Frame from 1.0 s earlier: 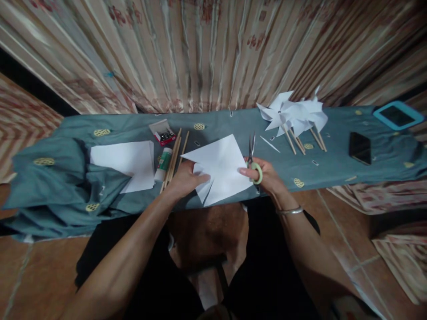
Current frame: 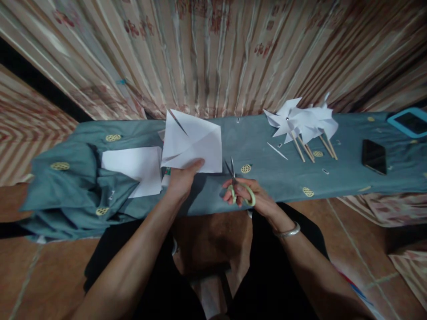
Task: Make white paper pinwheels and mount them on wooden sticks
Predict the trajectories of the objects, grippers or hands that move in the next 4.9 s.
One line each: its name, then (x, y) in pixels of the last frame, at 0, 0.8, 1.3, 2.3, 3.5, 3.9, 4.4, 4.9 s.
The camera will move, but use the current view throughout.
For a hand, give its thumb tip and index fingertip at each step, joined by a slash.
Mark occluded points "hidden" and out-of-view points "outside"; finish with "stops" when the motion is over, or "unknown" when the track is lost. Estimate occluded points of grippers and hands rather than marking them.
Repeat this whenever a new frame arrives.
white paper square with diagonal slits: (191, 145) (205, 149) (205, 149) (206, 150) (211, 155) (213, 156) stops
green-handled scissors: (236, 184) (236, 194) (236, 194) (233, 192) stops
left hand: (205, 160)/(197, 148) (212, 167)/(203, 155) (211, 168)/(203, 159) (212, 169)/(203, 159) (218, 173)/(210, 163) (219, 175)/(210, 161) stops
right hand: (232, 185)/(225, 188) (231, 202)/(225, 203) (230, 205)/(226, 203) (228, 205)/(225, 202) stops

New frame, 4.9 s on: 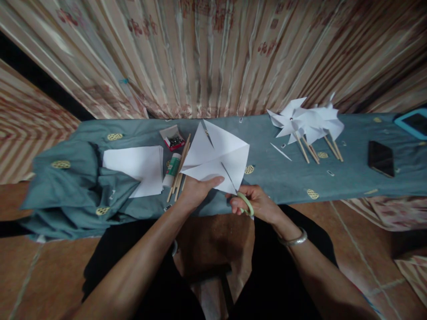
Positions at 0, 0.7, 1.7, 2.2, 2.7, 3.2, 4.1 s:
white paper square with diagonal slits: (217, 156) (217, 157) (201, 150) (231, 178) (227, 158) (206, 153) (215, 154)
green-handled scissors: (238, 192) (238, 192) (260, 188) (266, 169) (265, 164) (246, 193) (241, 202)
left hand: (222, 176)/(214, 162) (223, 177)/(213, 163) (210, 168)/(202, 154) (230, 198)/(225, 184) (229, 182)/(224, 164) (216, 168)/(205, 156) (222, 171)/(213, 157)
right hand: (228, 204)/(229, 203) (228, 204)/(230, 204) (262, 200)/(249, 198) (254, 181)/(254, 171) (247, 172)/(250, 168) (242, 199)/(232, 196) (236, 211)/(228, 211)

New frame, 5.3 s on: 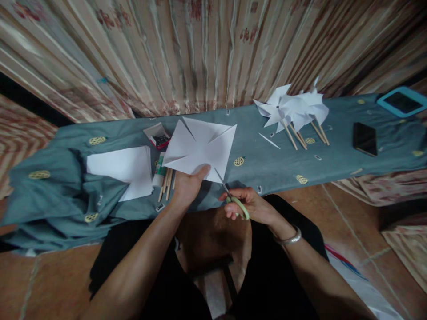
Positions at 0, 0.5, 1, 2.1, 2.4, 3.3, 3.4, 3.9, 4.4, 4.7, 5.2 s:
white paper square with diagonal slits: (202, 149) (205, 150) (207, 152) (210, 157) (210, 157) (211, 160) (211, 160) (210, 160) (207, 155) (215, 165) (215, 168)
green-handled scissors: (230, 195) (230, 195) (230, 194) (231, 194) (231, 194) (232, 194) (232, 194) (232, 194) (257, 187) (263, 160) (253, 153)
left hand: (208, 167)/(200, 156) (211, 168)/(202, 157) (213, 170)/(206, 159) (217, 174)/(212, 166) (218, 174)/(212, 167) (219, 176)/(212, 166) (219, 176)/(213, 168) (218, 176)/(210, 164) (216, 169)/(202, 151) (226, 176)/(220, 164) (207, 180)/(195, 154)
right hand: (223, 209)/(221, 206) (222, 208)/(221, 204) (222, 207)/(220, 202) (221, 208)/(217, 192) (221, 208)/(218, 193) (222, 206)/(220, 197) (222, 205)/(221, 198) (221, 208)/(222, 201) (249, 201)/(251, 193) (266, 170)/(272, 163) (253, 162)/(254, 161)

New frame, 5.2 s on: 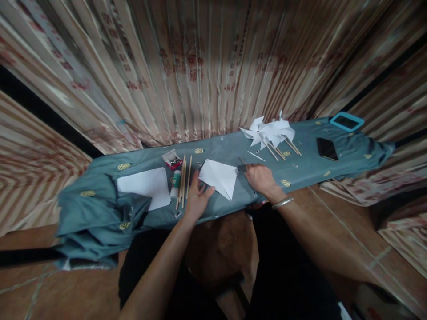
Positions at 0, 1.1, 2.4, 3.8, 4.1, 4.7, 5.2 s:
green-handled scissors: (246, 166) (255, 170) stops
green and white glue stick: (176, 181) (206, 187) (237, 166) (221, 167) stops
white glue stick cap: (174, 193) (197, 197) (175, 181) stops
left hand: (214, 187)/(202, 169) (205, 197)/(201, 190) (211, 192)/(214, 182) (228, 200)/(224, 185) stops
right hand: (246, 172)/(247, 172) (206, 186)/(204, 185) (238, 160)/(238, 166) (216, 173)/(219, 168) (215, 173)/(218, 169) (214, 176)/(217, 173) (216, 177)/(219, 173)

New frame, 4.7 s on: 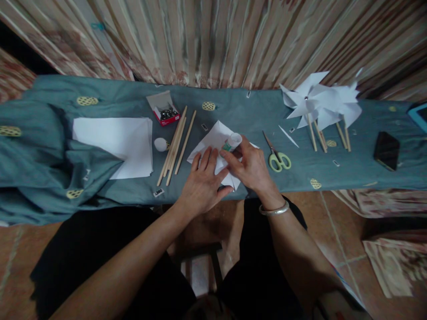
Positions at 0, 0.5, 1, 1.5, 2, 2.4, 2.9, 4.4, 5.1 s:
green and white glue stick: (231, 144) (234, 145) (236, 145) (237, 143) (236, 140) (233, 141) (232, 144) (268, 138) (258, 150)
left hand: (230, 188)/(231, 167) (230, 189)/(231, 166) (230, 188)/(231, 167) (230, 189)/(231, 167) (231, 189)/(231, 166) (231, 189)/(230, 167) (230, 189)/(230, 167) (230, 189)/(231, 163) (158, 148)/(162, 136)
right hand: (221, 152)/(226, 147) (224, 154)/(230, 149) (227, 152)/(231, 147) (228, 150)/(233, 145) (227, 147)/(231, 143) (223, 149)/(228, 144) (222, 152)/(227, 146) (264, 135)/(261, 137) (260, 145)/(258, 147)

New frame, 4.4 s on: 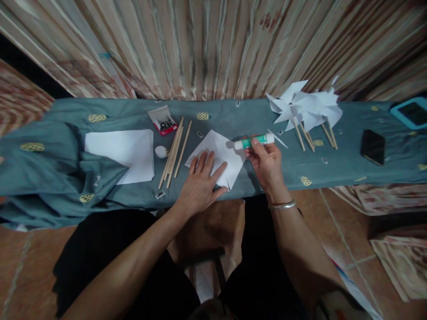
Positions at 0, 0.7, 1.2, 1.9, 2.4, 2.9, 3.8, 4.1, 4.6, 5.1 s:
green and white glue stick: (253, 141) (243, 151) (224, 163) (221, 166) (217, 170) (214, 175) (186, 164) (156, 164) stops
white glue stick cap: (161, 151) (158, 150) (191, 159) (197, 163) (200, 168) (203, 168) (169, 144) (156, 146) (162, 148) (162, 148)
left hand: (225, 189)/(225, 165) (159, 155)/(162, 145) (196, 162)/(190, 153) (200, 167)/(194, 156) (204, 173)/(198, 161) (212, 174)/(204, 161) (182, 154)/(175, 143) (159, 153)/(152, 141) (209, 184)/(215, 174) (211, 180)/(217, 175)
right hand: (251, 139)/(249, 140) (247, 148)/(246, 150) (229, 166)/(225, 158) (224, 169)/(221, 160) (219, 173)/(216, 165) (216, 187)/(212, 174) (216, 171)/(209, 162) (235, 162)/(231, 156) (237, 173)/(226, 167) (237, 175)/(225, 169)

